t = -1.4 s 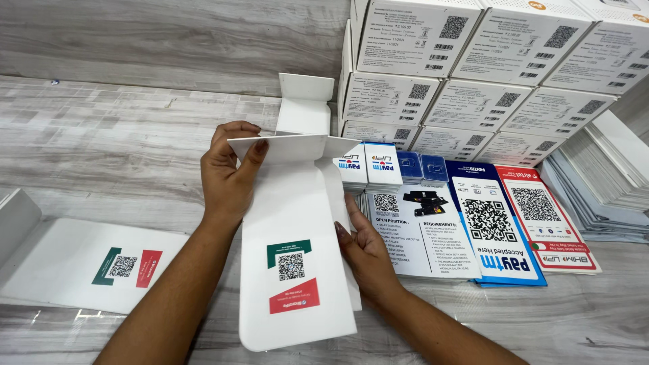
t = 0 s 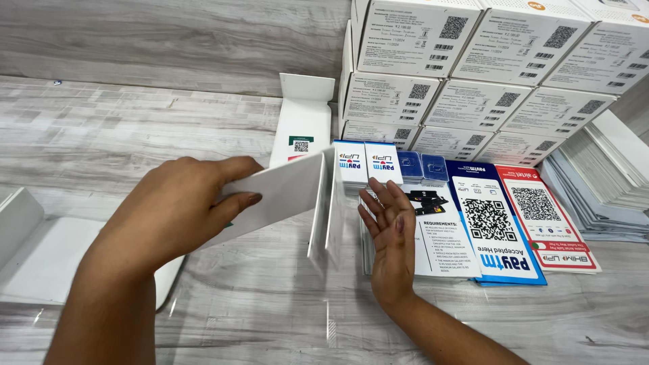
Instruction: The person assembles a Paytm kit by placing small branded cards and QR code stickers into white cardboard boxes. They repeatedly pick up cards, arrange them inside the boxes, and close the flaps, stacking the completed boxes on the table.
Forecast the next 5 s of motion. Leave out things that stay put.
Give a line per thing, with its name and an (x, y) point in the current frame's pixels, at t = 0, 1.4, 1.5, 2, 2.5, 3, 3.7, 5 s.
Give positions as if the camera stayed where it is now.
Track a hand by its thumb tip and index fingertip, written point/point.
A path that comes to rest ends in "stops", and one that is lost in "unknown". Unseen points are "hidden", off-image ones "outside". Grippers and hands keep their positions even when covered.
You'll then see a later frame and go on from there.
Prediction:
nested pair of white QR stands: (279, 198) (287, 218) (287, 215) (280, 155) (278, 168) (283, 168) (289, 138) (294, 127)
left hand: (254, 200)/(255, 183) (269, 222)/(275, 203) (265, 216)/(266, 203) (256, 143)/(248, 119) (264, 176)/(246, 146) (269, 247)/(266, 166) (286, 200)/(268, 163) (284, 183)/(280, 160)
right hand: (396, 218)/(390, 183) (300, 290)/(346, 195) (301, 294)/(353, 194) (308, 270)/(322, 204) (325, 247)/(310, 218) (308, 256)/(308, 218) (296, 232)/(294, 194) (287, 221)/(294, 191)

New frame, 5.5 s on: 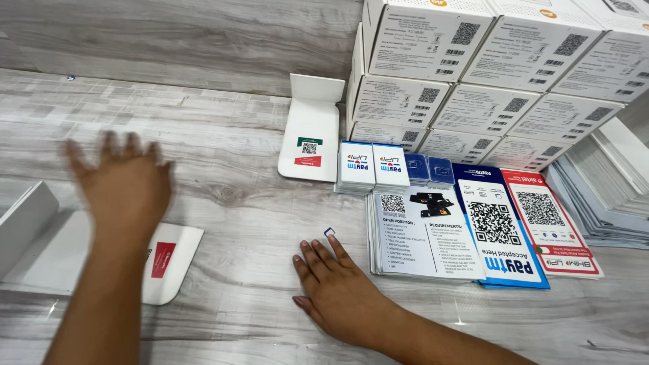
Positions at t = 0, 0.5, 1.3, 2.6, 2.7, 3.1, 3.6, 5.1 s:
white QR stand with red and green sticker: (76, 253) (195, 243) (245, 256) (285, 145) (297, 148) (304, 146) (306, 137) (310, 130)
left hand: (171, 165)/(152, 144) (181, 160)/(180, 149) (263, 171)/(256, 168) (271, 154)/(252, 129) (281, 154)/(261, 130) (289, 161)/(272, 144) (297, 166)/(284, 149) (296, 184)/(292, 157)
right hand: (296, 300)/(298, 258) (303, 299)/(302, 262) (315, 279)/(321, 226) (306, 291)/(302, 244) (305, 295)/(302, 250) (313, 289)/(316, 245) (299, 204)/(312, 172) (307, 183)/(313, 161)

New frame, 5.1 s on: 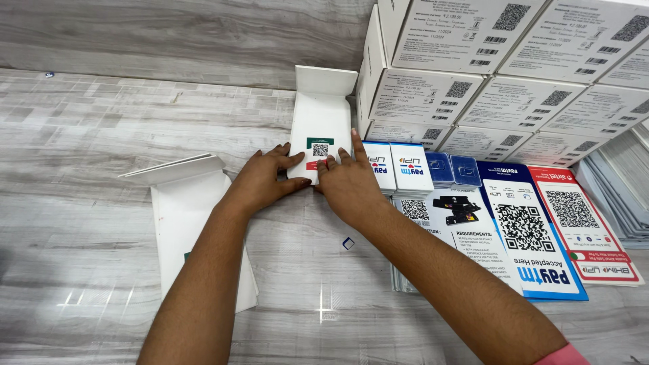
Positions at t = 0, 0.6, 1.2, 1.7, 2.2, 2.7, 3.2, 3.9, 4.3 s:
white QR stand with red and green sticker: (321, 128) (326, 128) (325, 129) (340, 132) stops
small blue and white SIM card piece: (348, 243) (348, 243) (348, 243) (348, 243) (348, 243) (349, 244) (357, 243) (392, 220) (414, 207)
left hand: (309, 187)/(302, 157) (307, 191)/(302, 157) (308, 190)/(301, 157) (310, 193)/(302, 156) (345, 242)/(346, 224) (347, 253)/(344, 241) (353, 252)/(348, 239) (402, 209)/(403, 202) (348, 180)/(353, 172)
right hand: (320, 185)/(324, 160) (317, 213)/(320, 180) (299, 226)/(319, 183) (359, 273)/(356, 237) (352, 307)/(355, 270) (353, 311)/(352, 273) stops

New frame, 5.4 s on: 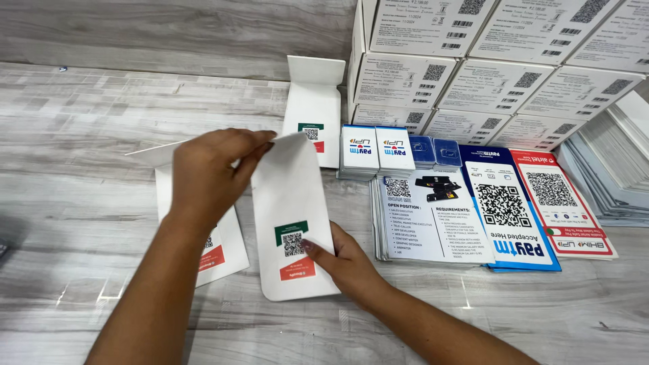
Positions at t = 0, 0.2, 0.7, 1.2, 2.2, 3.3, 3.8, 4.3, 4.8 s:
white QR stand with orange and green sticker: (294, 218) (306, 209) (311, 207) (312, 205) (330, 192) (401, 160) (288, 194) (295, 197) (296, 200)
white QR stand with orange and green sticker: (218, 238) (218, 238) (189, 210) (197, 212) (291, 224) (344, 170) (277, 187) (289, 197) (292, 202)
left hand: (266, 148)/(270, 135) (249, 136)/(245, 123) (163, 139)/(157, 136) (150, 126)/(147, 125) (259, 139)/(254, 135) (318, 183)/(310, 161) (226, 210)/(236, 182) (250, 211)/(260, 190) (261, 216)/(266, 195)
right hand: (304, 242)/(300, 228) (320, 235)/(313, 227) (324, 230)/(318, 223) (327, 228)/(319, 220) (325, 232)/(320, 208) (368, 207)/(372, 184) (405, 192)/(391, 159) (335, 235)/(363, 161) (337, 239)/(363, 163)

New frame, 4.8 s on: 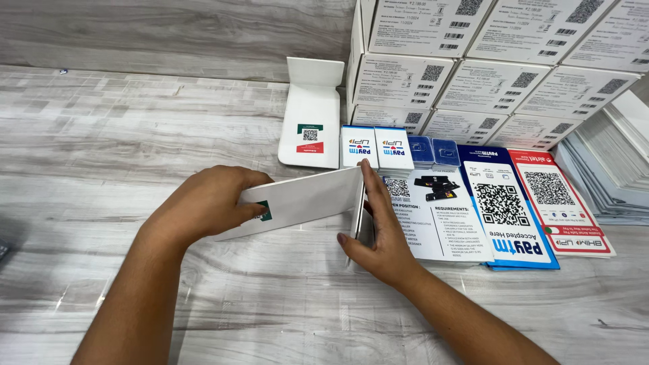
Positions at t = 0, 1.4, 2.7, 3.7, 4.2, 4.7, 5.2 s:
stack of white QR stands: (311, 116) (311, 116) (311, 116) (311, 116) (311, 116) (307, 75) (250, 118)
white QR stand with orange and green sticker: (299, 201) (275, 158) (292, 132) (305, 115) hidden hidden hidden
white QR stand with orange and green sticker: (296, 203) (275, 159) (293, 133) (306, 116) (312, 112) hidden hidden
left hand: (265, 216)/(270, 195) (259, 172)/(239, 140) (290, 201)/(282, 149) (302, 174)/(299, 132) (298, 94)/(307, 56) (311, 75)/(303, 63) (280, 115)/(276, 105)
right hand: (341, 239)/(366, 164) (307, 278)/(309, 223) (314, 189)/(300, 165) (298, 196)/(304, 163) (297, 195)/(305, 164) (299, 198)/(304, 165) (288, 176)/(311, 114)

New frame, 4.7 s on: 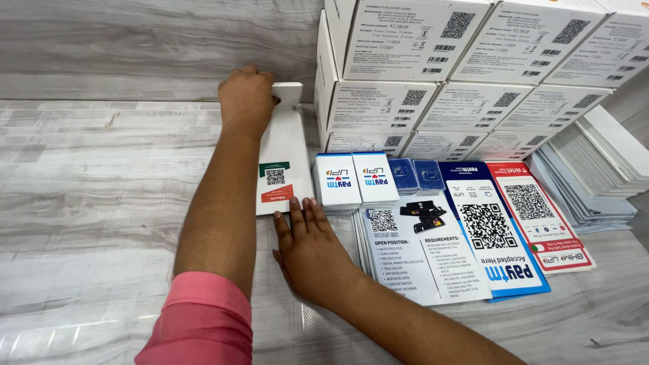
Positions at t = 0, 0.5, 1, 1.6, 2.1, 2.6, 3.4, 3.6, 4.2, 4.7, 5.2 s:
stack of white QR stands: (282, 152) (221, 249) (216, 318) (156, 262) (167, 249) (156, 253) (226, 204) (234, 205) (233, 199) (254, 159) (265, 136)
left hand: (276, 100)/(266, 86) (246, 157)/(240, 146) (220, 202)/(158, 123) (178, 235)/(173, 168) (197, 251)/(164, 180) (158, 298)/(143, 260) (280, 287)/(273, 240) (263, 288)/(255, 222) (232, 286)/(205, 196) (255, 238)/(226, 157) (272, 212)/(244, 137)
right hand: (278, 251)/(280, 211) (263, 238)/(284, 161) (282, 209)/(280, 182) (247, 210)/(244, 152) (261, 202)/(254, 163) (258, 196)/(252, 159) (272, 206)/(283, 160) (275, 212)/(284, 162) (263, 281)/(264, 227) (283, 228)/(281, 189) (288, 217)/(291, 182)

